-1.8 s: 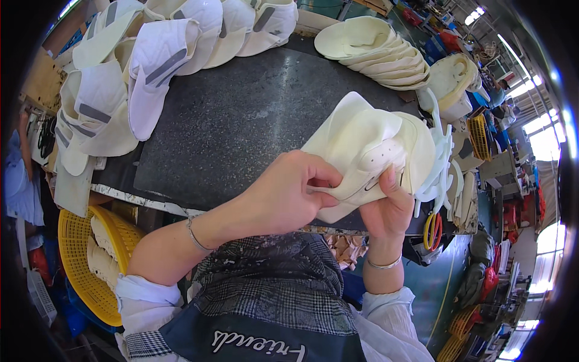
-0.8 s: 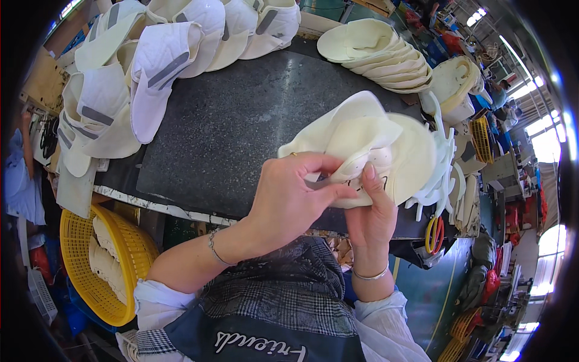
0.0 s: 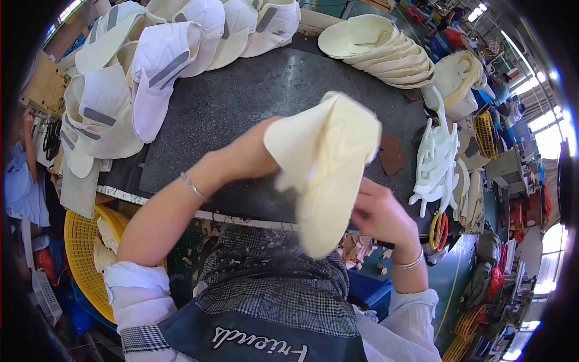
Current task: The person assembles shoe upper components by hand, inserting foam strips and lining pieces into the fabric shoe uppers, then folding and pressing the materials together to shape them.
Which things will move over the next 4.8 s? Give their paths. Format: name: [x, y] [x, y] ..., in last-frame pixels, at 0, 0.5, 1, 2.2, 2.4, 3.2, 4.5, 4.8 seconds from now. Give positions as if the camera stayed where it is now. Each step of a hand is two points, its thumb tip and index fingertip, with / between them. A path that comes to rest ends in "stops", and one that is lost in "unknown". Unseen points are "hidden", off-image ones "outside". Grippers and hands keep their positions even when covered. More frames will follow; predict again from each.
cream shoe upper: [327, 163] [314, 157] [280, 140] [292, 150] [293, 153] [299, 156] [294, 159] [292, 165]
left hand: [298, 156]/[309, 146] [264, 155]/[271, 149] [286, 168]/[287, 152] [291, 215]/[312, 176] [290, 223]/[309, 192] [287, 182]/[291, 169] [292, 234]/[318, 196] [284, 231]/[303, 203]
right hand: [356, 203]/[340, 189] [312, 198]/[314, 166] [297, 178]/[292, 143] [360, 132]/[334, 160] [327, 192]/[310, 160] [326, 193]/[323, 175] [364, 151]/[355, 181] [322, 231]/[321, 171]

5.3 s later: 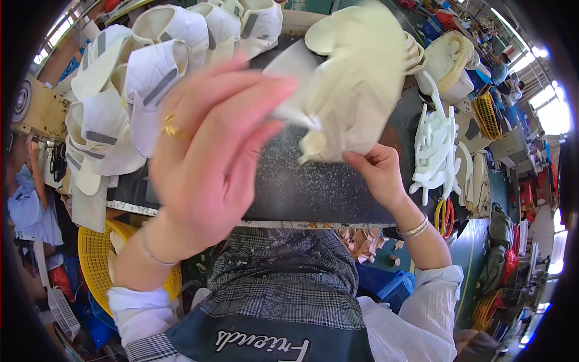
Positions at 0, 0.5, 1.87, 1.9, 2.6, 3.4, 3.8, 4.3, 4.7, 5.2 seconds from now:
cream shoe upper: [348, 91] [339, 132] [331, 165] [336, 163] [324, 178] [329, 156] [269, 143] [257, 148] [291, 128] [318, 126]
left hand: [286, 148]/[288, 118] [332, 178]/[324, 116] [317, 127]/[311, 105] [321, 143]/[319, 115] [313, 172]/[327, 153] [307, 169]/[319, 154] [271, 181]/[283, 174] [266, 185]/[268, 180] [277, 148]/[264, 134] [250, 146]/[262, 127]
right hand: [342, 160]/[339, 144] [320, 198]/[323, 163] [362, 162]/[345, 133] [364, 157]/[345, 132] [345, 159]/[330, 141] [348, 161]/[333, 136] [313, 186]/[315, 173] [308, 177]/[293, 172] [311, 155]/[316, 153] [294, 174]/[286, 153]

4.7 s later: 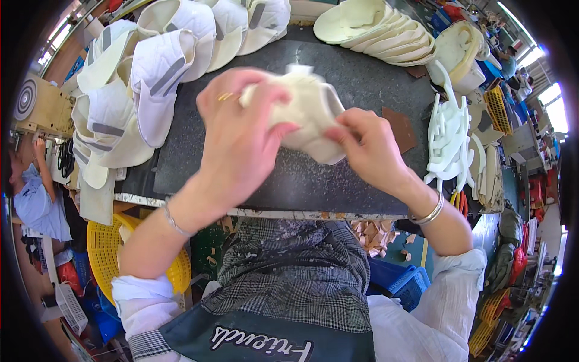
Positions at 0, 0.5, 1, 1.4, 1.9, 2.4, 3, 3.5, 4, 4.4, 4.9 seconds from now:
cream shoe upper: [303, 113] [331, 113] [324, 106] [318, 99] [305, 138] [339, 125] [342, 123] [340, 121] [334, 126] [327, 80] [342, 101]
left hand: [289, 134]/[275, 119] [261, 134]/[273, 115] [286, 140]/[282, 127] [277, 138]/[283, 109] [263, 161]/[265, 145] [322, 160]/[326, 126] [321, 144]/[330, 126] [316, 150]/[335, 131] [300, 166]/[299, 121] [294, 100]/[301, 101] [336, 113]/[343, 106]
right hand: [324, 141]/[329, 139] [307, 162]/[298, 139] [297, 138]/[293, 119] [310, 115]/[300, 107] [330, 174]/[314, 147] [364, 145]/[350, 125] [356, 141]/[358, 119] [353, 152]/[353, 138] [333, 205]/[336, 145] [397, 146]/[410, 109] [360, 141]/[360, 122]

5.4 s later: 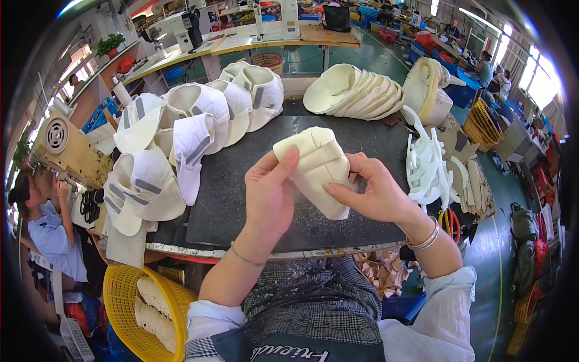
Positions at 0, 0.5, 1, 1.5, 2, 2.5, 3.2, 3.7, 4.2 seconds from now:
cream shoe upper: [317, 170] [320, 198] [258, 175] [222, 191] [232, 191] [306, 101] stops
white shoe upper with grey stripes: [192, 152] [192, 152] [192, 152] [192, 152] [192, 152] [209, 147] [306, 148] [309, 169] [309, 169]
left hand: [289, 148]/[301, 139] [284, 167]/[309, 167] [248, 179]/[264, 165] [269, 179]/[267, 150] [189, 161]/[165, 145] [214, 177]/[206, 170] [257, 142]/[258, 117] [338, 246]/[373, 170] [123, 282]/[303, 291]
right hand: [327, 190]/[329, 182] [338, 235]/[337, 227] [315, 229]/[311, 150] [263, 177]/[257, 150] [252, 153]/[241, 140] [227, 122]/[240, 133] [338, 183]/[319, 174] [421, 178]/[431, 177] [436, 177]/[448, 169]

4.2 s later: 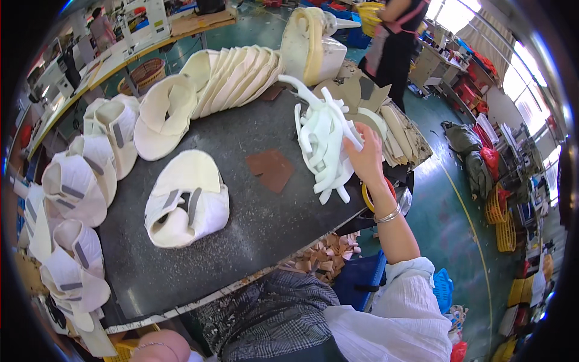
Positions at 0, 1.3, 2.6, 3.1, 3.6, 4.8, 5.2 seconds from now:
white shoe upper with grey stripes: [186, 199] [186, 199] [199, 251] [193, 256] [192, 249] [193, 238] [197, 240]
white foam strip: [351, 136] [223, 286] [160, 282] [176, 296] [158, 285] [227, 281] [226, 281]
right hand: [346, 141]/[357, 126] [245, 281]/[242, 272] [220, 292]/[211, 280] [218, 247]/[209, 238] [218, 283]/[212, 269] [246, 277]/[221, 259] [241, 285]/[232, 278]

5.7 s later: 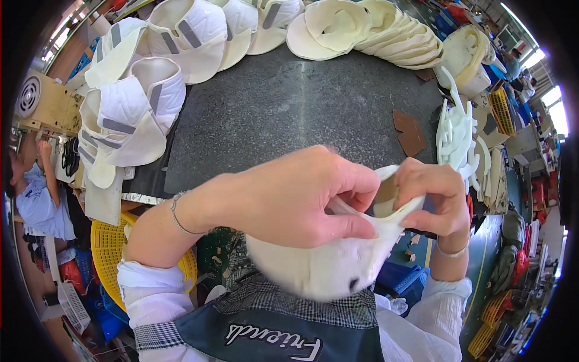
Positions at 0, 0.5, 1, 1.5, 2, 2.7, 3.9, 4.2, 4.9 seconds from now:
white shoe upper with grey stripes: [330, 249] [328, 198] [354, 188] [331, 176] [336, 268] [408, 147] [367, 150] [373, 151] [382, 145]
white foam strip: [391, 220] [355, 147] [345, 109] [329, 118] hidden hidden hidden hidden hidden
left hand: [355, 235]/[352, 218] [331, 172]/[332, 168] [310, 147]/[324, 120] [302, 158]/[299, 126] [308, 248]/[306, 251] [348, 167]/[364, 142] [350, 96]/[349, 98] [351, 109]/[340, 98] [368, 107]/[361, 111]
right hand: [402, 226]/[399, 209] [358, 226]/[358, 204] [394, 235]/[429, 168] [361, 147]/[363, 124] [372, 250]/[347, 256] [372, 165]/[384, 122] [368, 189]/[351, 142] [389, 186]/[365, 136] [396, 183]/[382, 141]

